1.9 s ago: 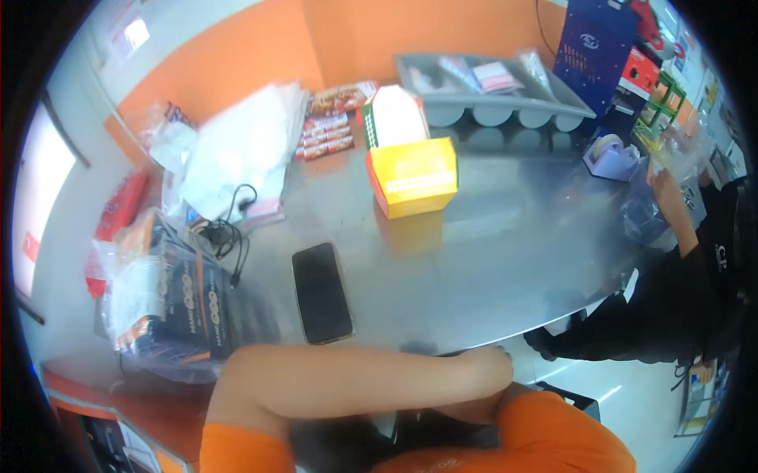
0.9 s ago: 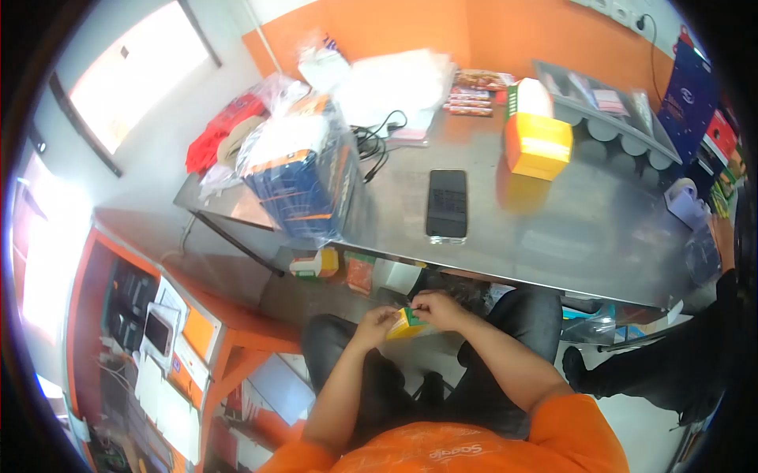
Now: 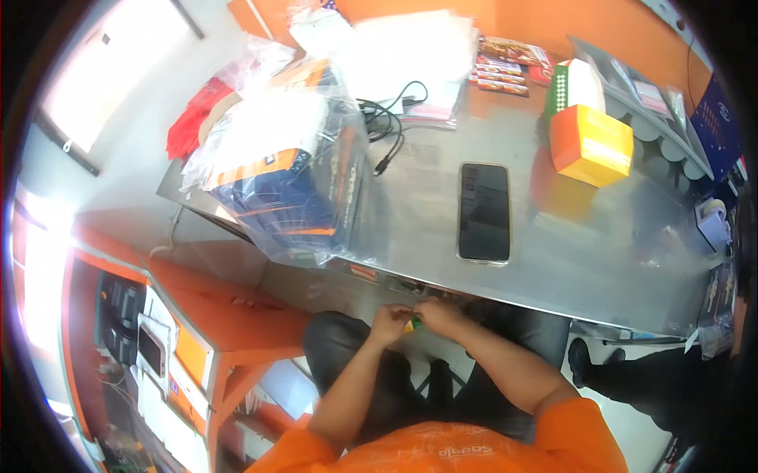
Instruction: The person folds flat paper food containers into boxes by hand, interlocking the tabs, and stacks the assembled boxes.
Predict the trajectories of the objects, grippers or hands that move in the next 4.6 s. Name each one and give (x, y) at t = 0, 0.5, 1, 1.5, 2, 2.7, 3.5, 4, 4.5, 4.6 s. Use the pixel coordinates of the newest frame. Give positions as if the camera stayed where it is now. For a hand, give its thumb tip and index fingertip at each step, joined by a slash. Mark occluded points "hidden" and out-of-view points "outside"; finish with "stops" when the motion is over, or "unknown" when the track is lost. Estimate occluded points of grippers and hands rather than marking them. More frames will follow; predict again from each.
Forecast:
yellow, orange and green paper food box: (412, 324) (428, 334) (425, 333) (424, 335) (413, 338) (415, 346) (394, 299) (408, 316) (405, 308) (406, 308)
left hand: (410, 315)/(412, 312) (419, 319)/(418, 319) (417, 325)/(417, 324) (427, 341)/(423, 334) (414, 330)/(416, 320) (424, 330)/(419, 317) (398, 297)/(399, 295) (410, 303)/(409, 299) (411, 303)/(415, 298) (412, 303)/(415, 298)
right hand: (421, 315)/(420, 312) (420, 318)/(421, 313) (445, 330)/(443, 328) (442, 336)/(437, 333) (437, 325)/(432, 321) (429, 319)/(420, 317) (416, 312)/(418, 302) (422, 302)/(423, 300) stops

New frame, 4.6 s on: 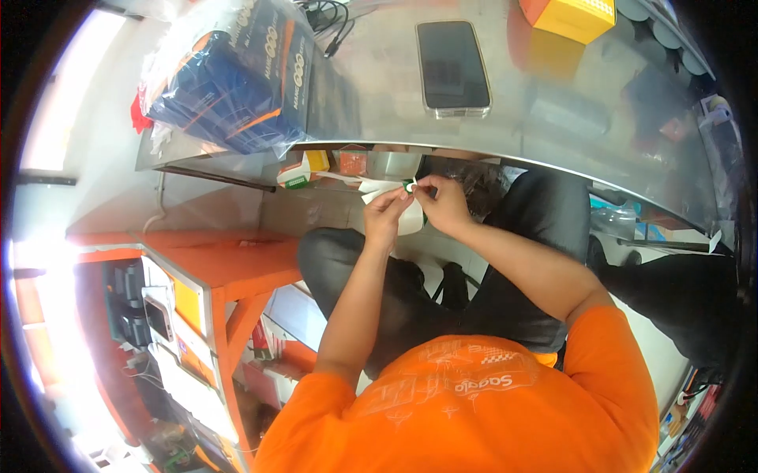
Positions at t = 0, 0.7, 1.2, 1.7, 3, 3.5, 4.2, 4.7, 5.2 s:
yellow, orange and green paper food box: (397, 201) (400, 198) (385, 185) (376, 178) (462, 290) (440, 340) (397, 253) (306, 308) (200, 269)
left hand: (403, 195)/(406, 189) (412, 200)/(412, 193) (411, 195)/(410, 191) (412, 196)/(410, 192) (444, 280)/(439, 262) (414, 329)/(412, 316) (392, 261)/(392, 250) (308, 313)/(307, 305) (200, 304)/(209, 299)
right hand: (414, 190)/(418, 188) (412, 197)/(423, 194) (415, 190)/(418, 191) (417, 194)/(418, 192) (454, 273)/(450, 264) (441, 329)/(438, 322) (392, 262)/(395, 254) (310, 317)/(318, 307) (206, 318)/(217, 320)

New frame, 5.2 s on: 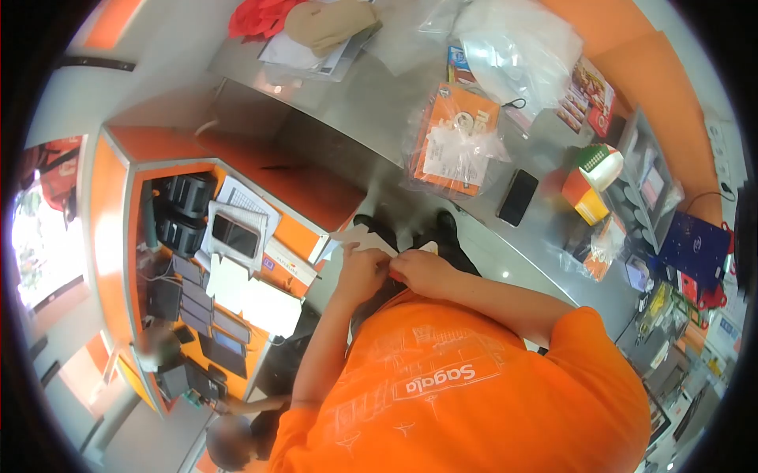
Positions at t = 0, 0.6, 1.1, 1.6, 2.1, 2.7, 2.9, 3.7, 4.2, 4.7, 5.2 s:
yellow, orange and green paper food box: (385, 247) (456, 252) (398, 294) (270, 360) (265, 365) (266, 370) (227, 382) (179, 361) (188, 382) (216, 385) (245, 285)
clear plastic bag of blue and orange boxes: (457, 142) (444, 142) (439, 145) (185, 252) (87, 249) (80, 296) (80, 296) (80, 296) hidden hidden hidden
left hand: (387, 267)/(390, 264) (433, 267)/(434, 261) (380, 329)/(377, 323) (264, 377)/(256, 367) (246, 361)/(246, 352) (245, 362)/(243, 356) (206, 373)/(203, 368) (153, 366)/(157, 362) (166, 390)/(171, 385) (180, 366)/(180, 363) (319, 342)/(318, 335)
right hand: (399, 277)/(400, 277) (501, 136)/(475, 131) (461, 131)/(443, 130) (86, 191)/(89, 189) (43, 197)/(43, 198) (40, 234)/(41, 215) (130, 364)/(126, 346) (145, 355)/(146, 346) (143, 361)/(146, 350) (212, 369)/(213, 360) (252, 304)/(241, 275)

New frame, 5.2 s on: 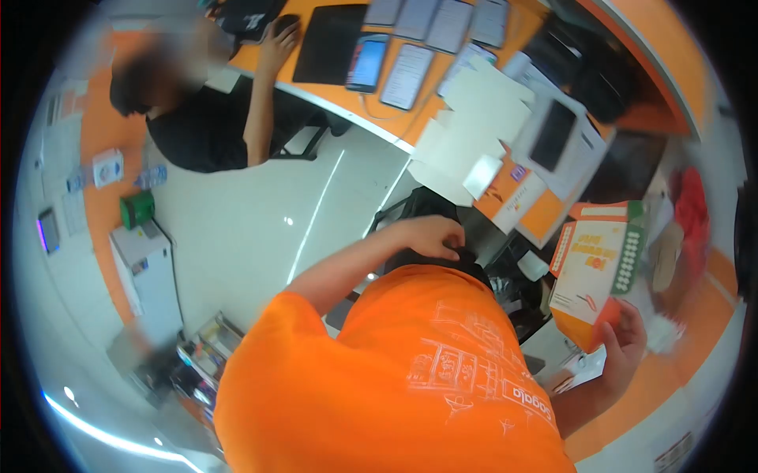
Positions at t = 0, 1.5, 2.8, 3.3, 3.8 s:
yellow, orange and green paper food box: (595, 272) (491, 243) hidden (491, 281) (487, 296)
left hand: (455, 257)/(456, 246) (416, 261)/(415, 259) (430, 350)/(438, 350) (400, 312)/(406, 314) (454, 258)/(452, 247)
right hand: (603, 326)/(615, 301) (492, 245)/(496, 238) (494, 270)/(501, 264) (476, 283)/(481, 278) (470, 296)/(477, 296)

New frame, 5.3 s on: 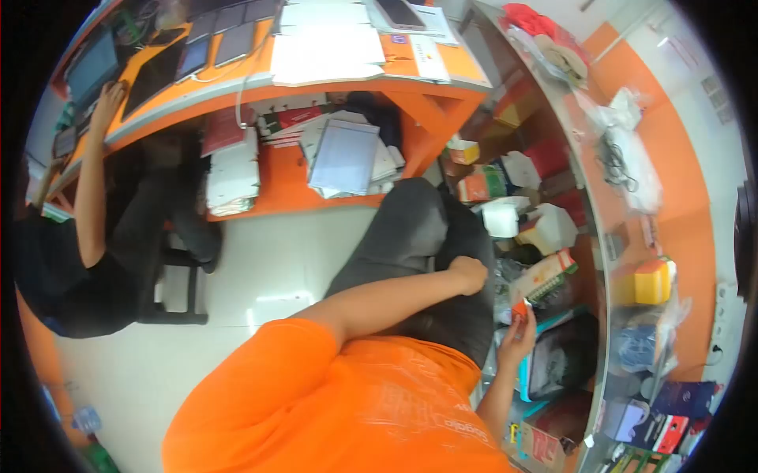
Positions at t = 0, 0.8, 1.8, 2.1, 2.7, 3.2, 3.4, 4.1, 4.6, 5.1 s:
yellow, orange and green paper food box: (539, 284) (600, 282) (539, 228) (509, 252) (516, 325) (507, 304) (505, 301) (508, 314) (518, 318) hidden
stack of yellow paper food boxes: (646, 283) (646, 283) (646, 283) (646, 283) (654, 273) (655, 269) (652, 279) (620, 190) (611, 193) (611, 193)
left hand: (479, 282)/(472, 279) (485, 344)/(473, 332) (511, 320)/(516, 291) (501, 311)/(519, 284) (501, 314)/(509, 302) (486, 291)/(497, 286) (486, 292)/(495, 285) (485, 298)/(498, 296) (498, 305)/(511, 305) (536, 311)/(538, 304)
right hand: (518, 317)/(527, 307) (560, 333)/(577, 324) (543, 302)/(552, 274) (514, 321)/(516, 290) (657, 266)/(670, 258) (638, 278)/(655, 261) (635, 265)/(645, 256) (622, 205)/(632, 197) (656, 318)/(671, 301) (658, 329)/(670, 317)

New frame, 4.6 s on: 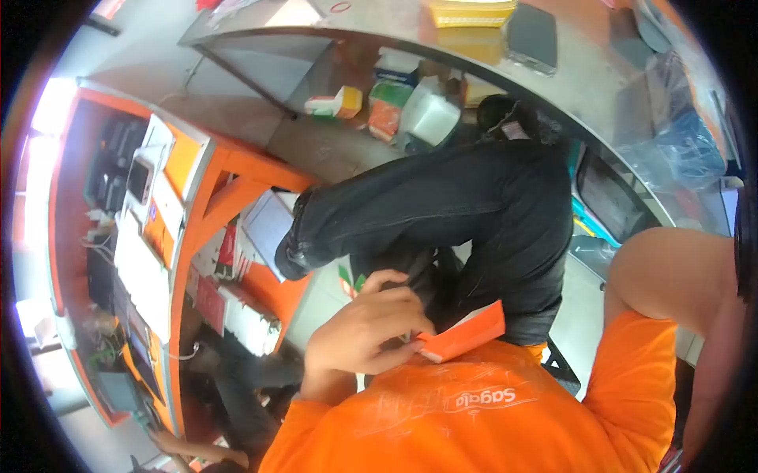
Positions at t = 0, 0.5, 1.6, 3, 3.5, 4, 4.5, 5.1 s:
yellow, orange and green paper food box: (456, 333) hidden hidden (404, 189) (415, 195) (418, 199) (417, 202) (422, 227)
left hand: (413, 347)/(425, 338) (426, 371)/(425, 358) (434, 367)/(444, 360) (376, 234)/(388, 221) (391, 238)/(405, 226) (386, 241)/(401, 230) (397, 257)/(401, 233) (398, 268)/(400, 256)

